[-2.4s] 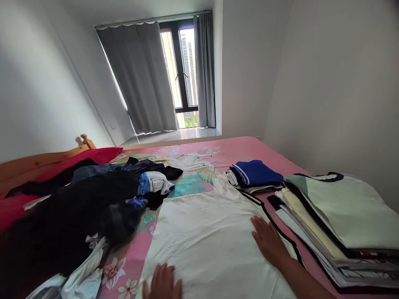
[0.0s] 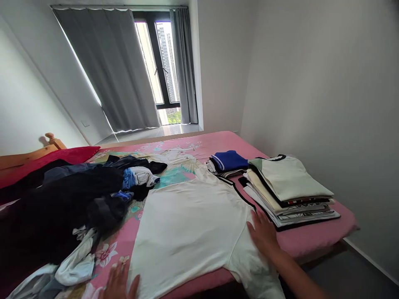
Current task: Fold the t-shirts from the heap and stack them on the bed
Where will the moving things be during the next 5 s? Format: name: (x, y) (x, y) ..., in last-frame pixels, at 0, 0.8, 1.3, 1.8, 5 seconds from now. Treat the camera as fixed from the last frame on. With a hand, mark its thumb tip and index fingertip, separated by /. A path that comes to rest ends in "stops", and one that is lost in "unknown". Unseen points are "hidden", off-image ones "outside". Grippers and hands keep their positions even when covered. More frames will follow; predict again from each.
cream t-shirt with black stripes: (196, 224) (196, 224) (196, 222) (194, 224) (195, 211)
left hand: (139, 274)/(134, 258) outside/(136, 291) outside/(138, 292) outside/(239, 287) (139, 234)/(139, 236)
right hand: (247, 222)/(249, 211) (281, 274)/(285, 258) (288, 290)/(287, 295) (295, 288)/(286, 287) (242, 191)/(243, 192)

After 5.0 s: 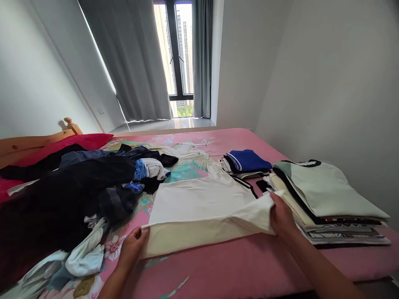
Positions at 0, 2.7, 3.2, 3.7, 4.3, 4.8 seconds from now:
cream t-shirt with black stripes: (209, 212) (209, 237) (209, 230) stops
left hand: (150, 231)/(150, 233) (143, 263)/(138, 273) (180, 291)/(192, 282) (166, 289)/(167, 261) (172, 281)/(171, 255) (219, 282)/(232, 269)
right hand: (272, 199)/(270, 199) (280, 266)/(281, 265) (231, 290)/(225, 288) (226, 297)/(215, 280) (304, 273)/(300, 252) (306, 261)/(310, 271)

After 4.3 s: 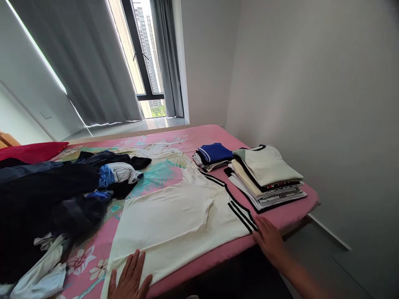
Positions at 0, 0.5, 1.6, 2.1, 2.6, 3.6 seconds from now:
left hand: (147, 276)/(145, 254) (189, 260)/(199, 246) (115, 271)/(120, 257) (218, 240)/(225, 233) (212, 217)/(213, 205) (214, 218)/(210, 204)
right hand: (254, 233)/(252, 218) (255, 224)/(258, 231) (223, 202)/(222, 200) (223, 222)/(216, 218) (221, 211)/(215, 204) (222, 179)/(220, 177)

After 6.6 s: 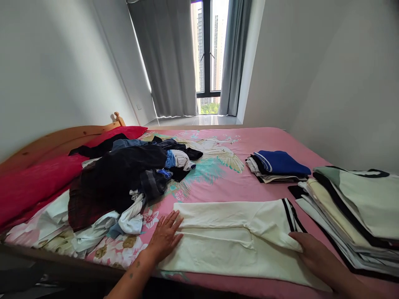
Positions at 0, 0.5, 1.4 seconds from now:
left hand: (180, 234)/(184, 221) (191, 224)/(193, 215) (265, 240)/(267, 230)
right hand: (305, 252)/(289, 236) (304, 258)/(293, 248) (279, 247)/(272, 243)

